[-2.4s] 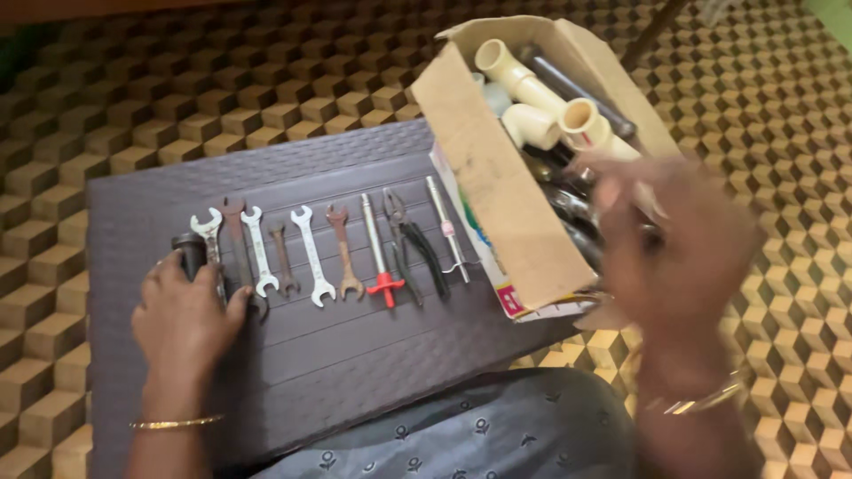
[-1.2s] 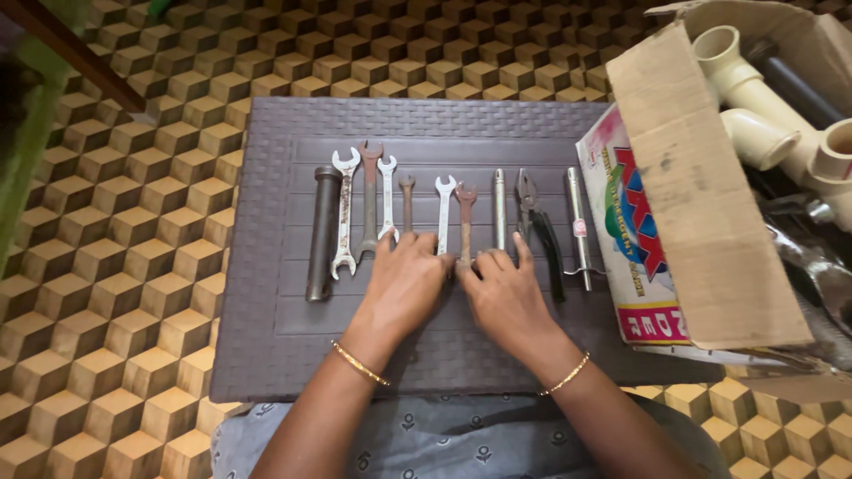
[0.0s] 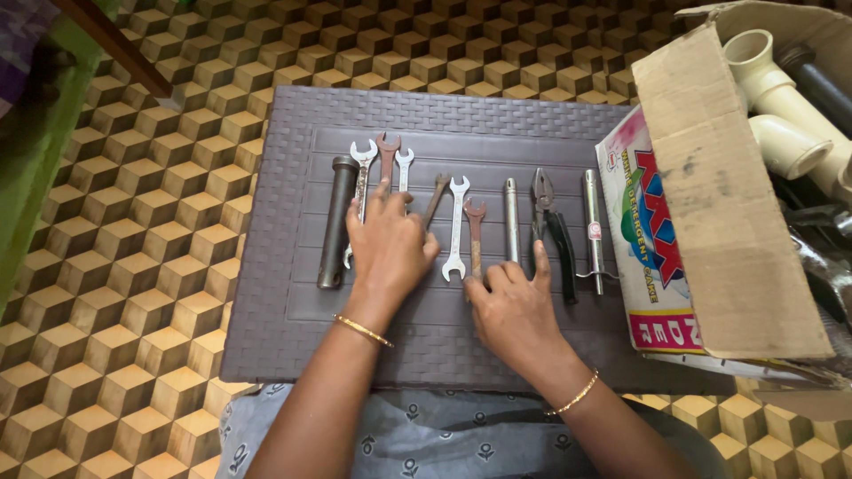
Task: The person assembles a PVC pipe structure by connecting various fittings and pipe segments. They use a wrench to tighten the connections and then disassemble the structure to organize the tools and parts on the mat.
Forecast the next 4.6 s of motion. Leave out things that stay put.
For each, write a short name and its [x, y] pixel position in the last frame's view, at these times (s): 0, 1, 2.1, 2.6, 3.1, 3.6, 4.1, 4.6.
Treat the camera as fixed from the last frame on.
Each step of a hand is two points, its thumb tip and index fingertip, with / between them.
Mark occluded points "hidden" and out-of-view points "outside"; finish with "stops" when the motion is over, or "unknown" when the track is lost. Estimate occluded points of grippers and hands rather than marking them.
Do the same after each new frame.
small silver wrench: [403, 184] [403, 184] [403, 184] [403, 184] [403, 184] [417, 202] [443, 227] [459, 232]
small dark rusty wrench: [433, 205] [538, 215] hidden hidden hidden hidden hidden hidden
medium silver wrench: [457, 229] [457, 229] [457, 229] [457, 229] [457, 229] [457, 229] [464, 235] [477, 233]
reddish rusty wrench: [475, 243] [475, 243] [475, 243] [475, 243] [479, 245] [490, 246] [514, 227] [464, 267]
left hand: [426, 236]/[416, 228] [526, 261]/[522, 274] [455, 265]/[453, 248] [444, 261]/[449, 249] [400, 237]/[393, 217] [412, 254]/[417, 233] [444, 284]/[443, 279] [440, 295]/[452, 265]
right hand: [479, 300]/[473, 288] [546, 247]/[542, 242] [523, 269]/[526, 263] [464, 279]/[475, 270] [478, 273]/[486, 250] [489, 274]/[496, 248] [500, 255]/[504, 252] [480, 280]/[468, 262]

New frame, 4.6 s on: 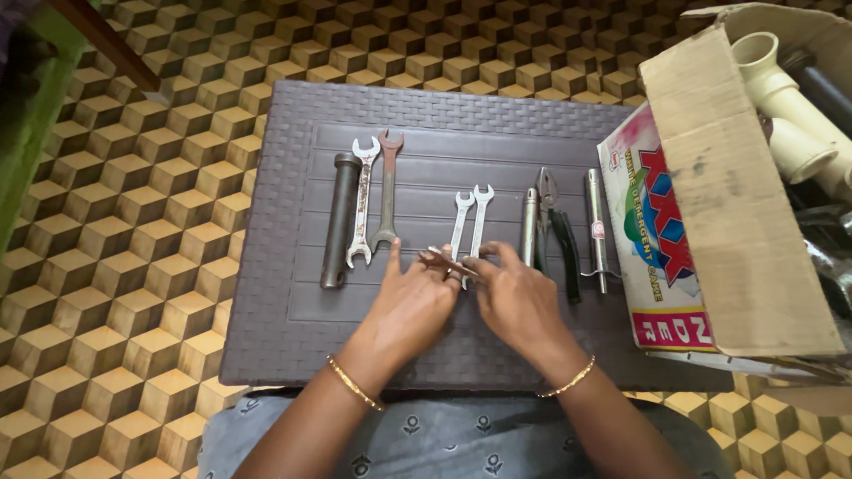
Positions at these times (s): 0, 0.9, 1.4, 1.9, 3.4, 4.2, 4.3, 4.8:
dark metal pipe with collar: [339, 221] [339, 221] [339, 221] [339, 221] [380, 221] [375, 238] [373, 238] [363, 237]
long gray wrench with rusty head: [387, 193] [387, 193] [387, 193] [433, 236] [437, 245] stops
reddish rusty wrench: [462, 269] [482, 276] [513, 262] [530, 253] [581, 230] [593, 222] [581, 225] [514, 254]
left hand: [440, 297]/[452, 267] [452, 278]/[451, 277] [393, 239]/[384, 222] [442, 289]/[436, 282] [397, 257]/[398, 252] [388, 249]/[359, 216] [388, 249]/[356, 205] [390, 249]/[354, 199]
right hand: [480, 282]/[468, 263] [492, 291]/[480, 267] [515, 279]/[500, 252] [518, 264]/[502, 246] [553, 244]/[541, 231] [570, 237]/[559, 233] [562, 242]/[552, 239] [514, 266]/[525, 265]

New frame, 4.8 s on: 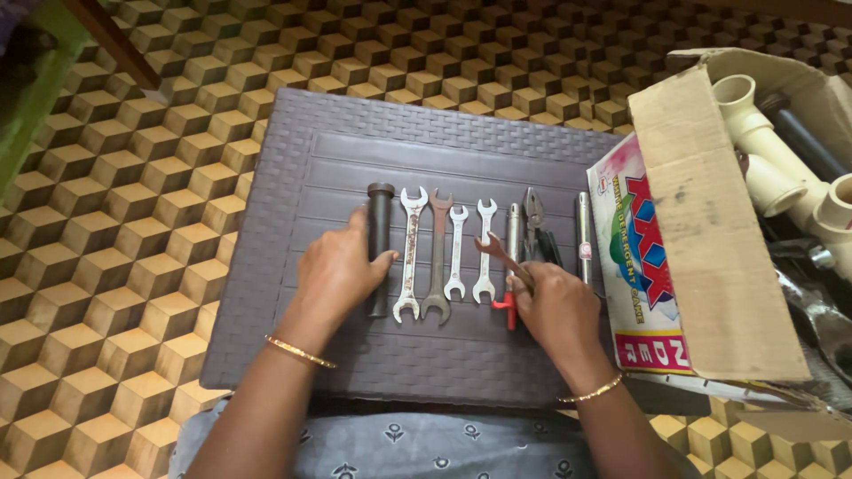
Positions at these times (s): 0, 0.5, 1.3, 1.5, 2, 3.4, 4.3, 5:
reddish rusty wrench: [514, 267] [501, 265] [517, 273] [502, 260] [469, 310] [532, 270] [524, 261] [499, 269]
steel gas lighter with red handle: [513, 261] [513, 261] [511, 266] [510, 243] [520, 265] stops
steel gas lighter with wire handle: [584, 250] [584, 250] [584, 250] [584, 250] [584, 250] [492, 256] [344, 249] [344, 259]
left hand: [392, 257]/[359, 206] [388, 253]/[361, 217] [386, 252]/[360, 206] [385, 251]/[359, 204] [386, 255]/[357, 204] [441, 252]/[427, 234] [358, 243]/[334, 239] [489, 253]/[491, 243]
right hand: [513, 279]/[524, 279] [501, 274]/[522, 276] [511, 291]/[525, 276] [507, 276]/[510, 270] [491, 319]/[478, 293] [509, 287]/[502, 262] [522, 280]/[514, 256] [507, 295]/[498, 275]

